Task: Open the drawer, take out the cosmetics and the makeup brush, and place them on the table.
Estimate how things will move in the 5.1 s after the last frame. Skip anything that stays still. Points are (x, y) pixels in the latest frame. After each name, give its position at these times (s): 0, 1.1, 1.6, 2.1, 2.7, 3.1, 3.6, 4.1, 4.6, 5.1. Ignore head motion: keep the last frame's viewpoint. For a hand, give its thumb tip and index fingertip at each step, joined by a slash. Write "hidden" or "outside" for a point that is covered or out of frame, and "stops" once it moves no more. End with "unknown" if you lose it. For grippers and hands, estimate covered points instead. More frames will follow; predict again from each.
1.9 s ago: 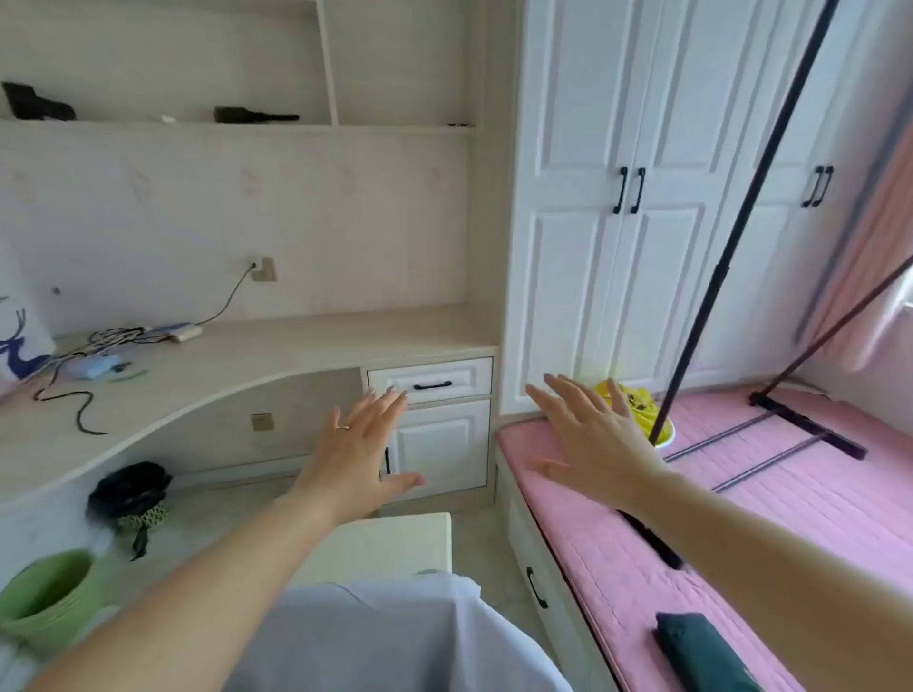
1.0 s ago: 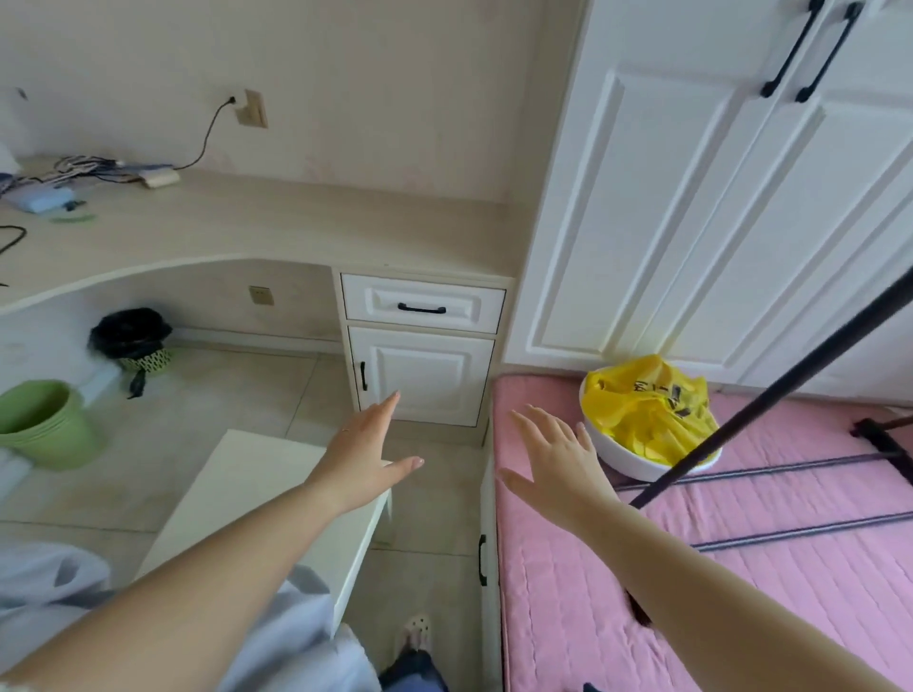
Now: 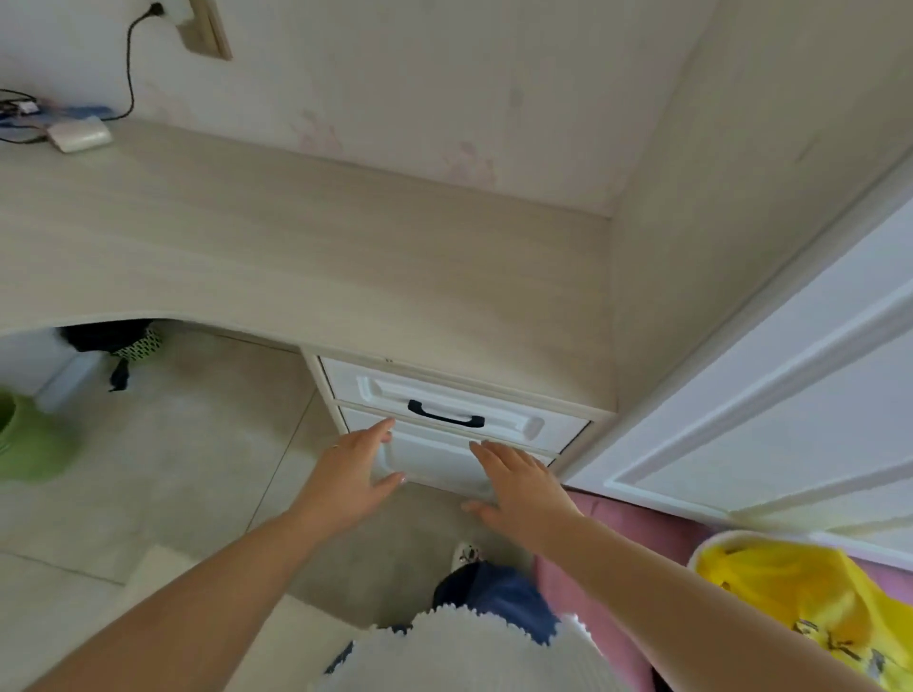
white drawer with black handle: (449, 408) (431, 405) (444, 404) (428, 447) (387, 471) (398, 474) (393, 492) (403, 493) stops
light blue cosmetic bottle: hidden hidden hidden hidden hidden hidden (349, 548) (349, 548) (431, 557) (428, 533)
coral pink lip gloss: hidden hidden hidden (404, 493) (404, 493) (404, 493) (404, 493) (404, 493) (466, 523) (472, 506)
left hand: (407, 471)/(392, 412) (414, 445)/(431, 412) (407, 465)/(426, 429) (373, 542)/(405, 497) (333, 579)/(375, 552) (342, 517)/(369, 498) (322, 574)/(334, 540) (378, 541)/(401, 524) (428, 560)/(465, 531) (432, 531)/(441, 517)
right hand: (465, 501)/(470, 435) (415, 454)/(439, 423) (419, 463)/(437, 431) (402, 530)/(424, 497) (396, 559)/(415, 532) (383, 526)/(417, 506) (373, 569)/(406, 556) (421, 543)/(443, 518) (464, 534)/(475, 508) (471, 516)/(480, 502)

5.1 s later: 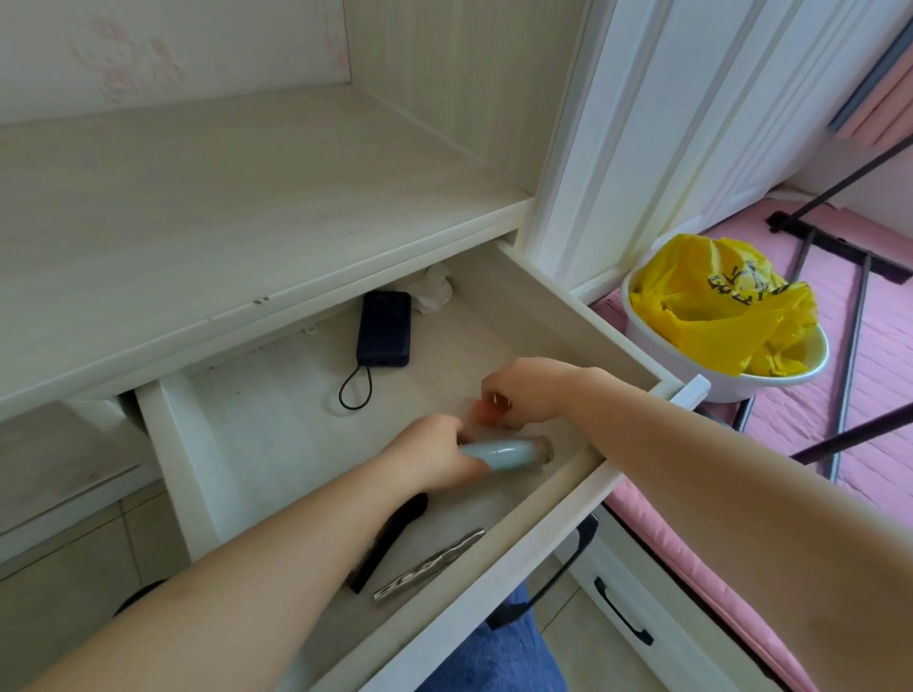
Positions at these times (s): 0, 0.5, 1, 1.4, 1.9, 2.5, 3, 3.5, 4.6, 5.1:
light blue cosmetic bottle: (499, 454) (354, 359) outside outside outside outside outside stops
coral pink lip gloss: (488, 411) (429, 310) outside outside outside outside stops
black powder brush: (388, 539) (388, 539) (388, 539) (388, 539) (388, 539) (388, 539) (388, 539) (388, 539) (387, 536) (324, 461)
slim yellow cosmetic pencil: (334, 550) (334, 550) (334, 550) (334, 550) (334, 550) (334, 550) (334, 550) (334, 550) (334, 550) (340, 521)
left hand: (487, 462)/(475, 449) (357, 322)/(349, 308) outside outside outside outside outside (151, 312)/(154, 285) (396, 529)/(374, 515) (328, 481)/(317, 483)
right hand: (499, 417)/(489, 402) (428, 333)/(419, 316) outside outside outside outside outside (265, 293)/(236, 254) (408, 505)/(396, 491) (404, 471)/(385, 457)

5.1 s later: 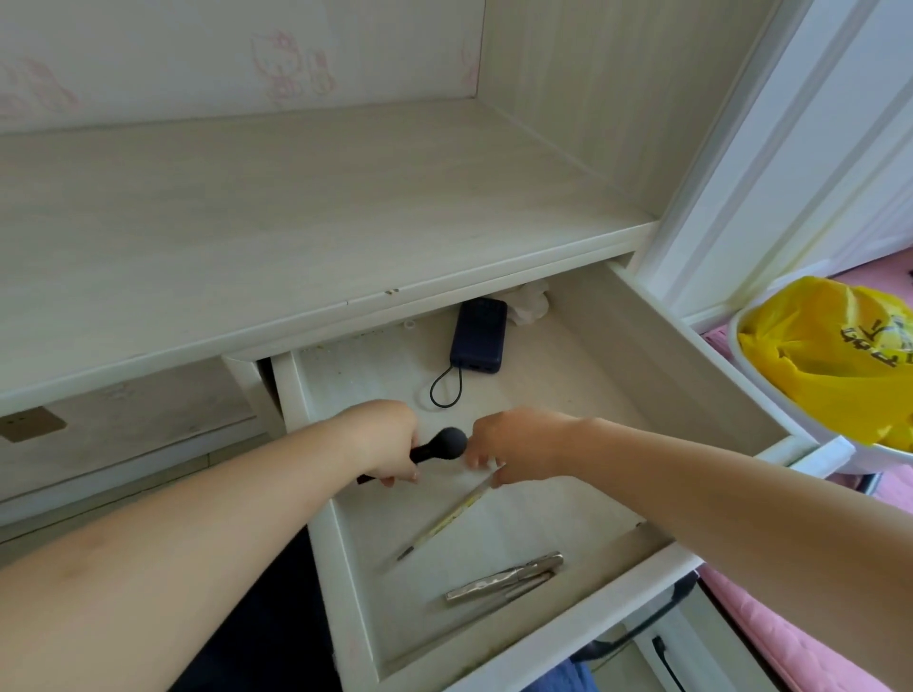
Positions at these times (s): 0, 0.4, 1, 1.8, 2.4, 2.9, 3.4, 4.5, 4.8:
black powder brush: (421, 452) (400, 390) (3, 199) outside outside outside outside stops
slim yellow cosmetic pencil: (449, 515) (454, 485) (114, 117) outside (3, 171) (14, 174) (1, 168) stops
left hand: (418, 473)/(406, 473) (414, 412)/(410, 412) (56, 212)/(85, 201) outside outside outside (184, 180)/(158, 135) (516, 572)/(511, 530) (497, 583)/(492, 545)
right hand: (488, 478)/(469, 461) (495, 453)/(482, 445) (226, 225)/(197, 233) outside/(6, 157) (12, 184)/(13, 174) outside/(24, 133) (242, 195)/(227, 149) (524, 529)/(509, 537) (534, 548)/(510, 567)

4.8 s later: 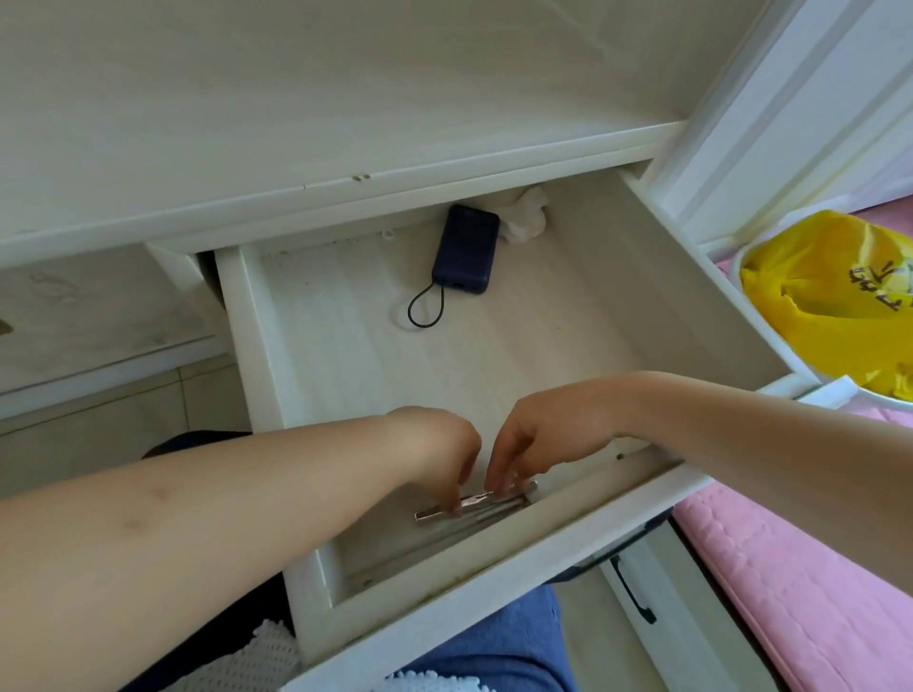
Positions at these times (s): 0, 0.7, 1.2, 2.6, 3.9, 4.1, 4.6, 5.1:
silver mascara tube: (471, 502) (461, 486) (475, 456) outside outside outside outside outside
thin eyeshadow brush: (456, 535) (456, 535) (507, 491) outside (81, 21) (81, 20) outside outside
left hand: (467, 504)/(465, 468) (453, 481)/(448, 465) (448, 462)/(444, 453) outside outside outside outside outside
right hand: (508, 473)/(482, 491) (505, 489)/(480, 498) (519, 477)/(513, 486) outside outside outside outside outside

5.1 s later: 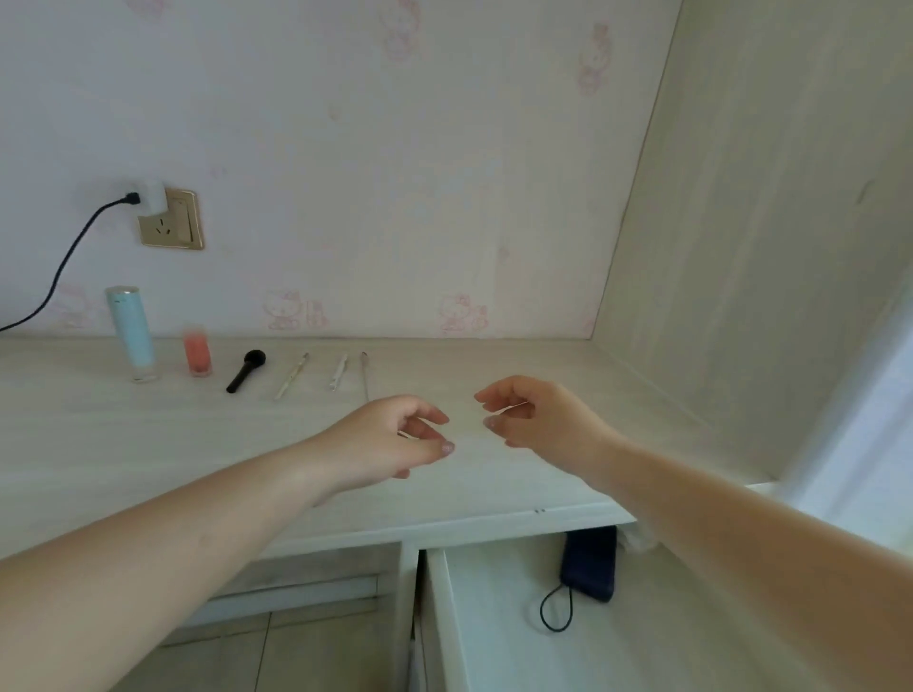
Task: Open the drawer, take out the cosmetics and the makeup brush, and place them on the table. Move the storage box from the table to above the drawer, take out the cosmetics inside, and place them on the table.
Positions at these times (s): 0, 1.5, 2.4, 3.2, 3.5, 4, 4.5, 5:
white drawer with black handle: (585, 621) outside (613, 617) (575, 569) (555, 580) stops
left hand: (455, 442)/(455, 419) outside (540, 622)/(517, 472) (438, 550)/(475, 493) (458, 536)/(493, 476) (454, 593)/(461, 514) (335, 445)/(332, 401) (136, 254)/(128, 217)
right hand: (481, 420)/(473, 401) outside (579, 603)/(582, 482) (568, 540)/(580, 482) (570, 547)/(575, 475) (515, 540)/(518, 482) (380, 439)/(379, 402) (244, 252)/(232, 216)

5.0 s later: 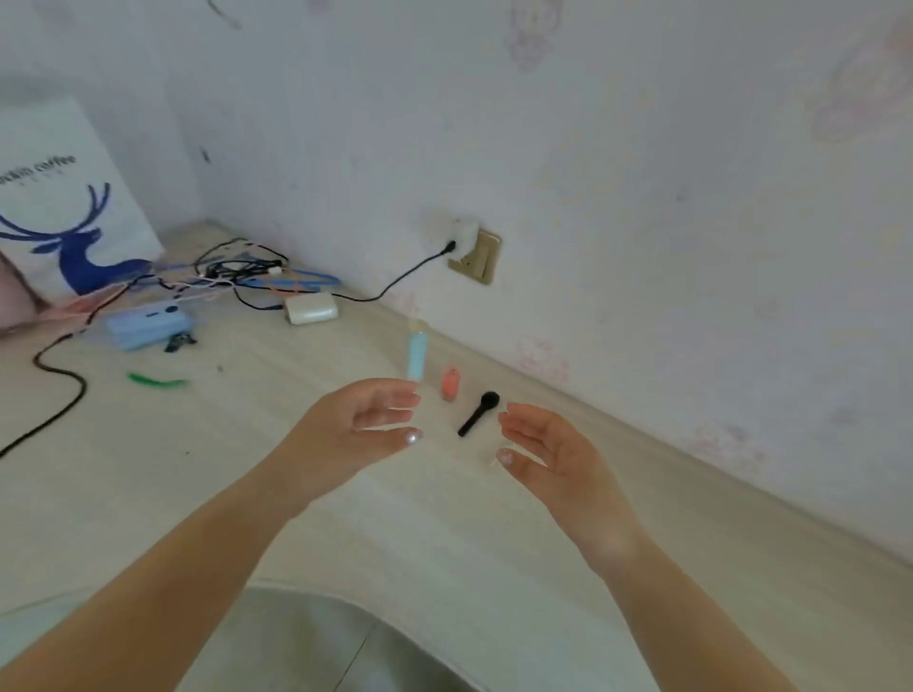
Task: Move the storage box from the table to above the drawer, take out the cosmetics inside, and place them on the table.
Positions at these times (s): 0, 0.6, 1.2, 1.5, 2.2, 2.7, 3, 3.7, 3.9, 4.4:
clear storage box with blue handle: hidden outside outside outside outside outside outside (278, 401) (399, 444) (579, 534)
left hand: (415, 436)/(422, 391) outside outside outside outside outside outside (135, 384)/(154, 353) (270, 417)/(291, 378) (473, 463)/(493, 431)
right hand: (496, 454)/(501, 413) (64, 434)/(42, 375) outside outside outside outside outside (379, 441)/(411, 392) (505, 510)/(537, 458) outside/(756, 663)

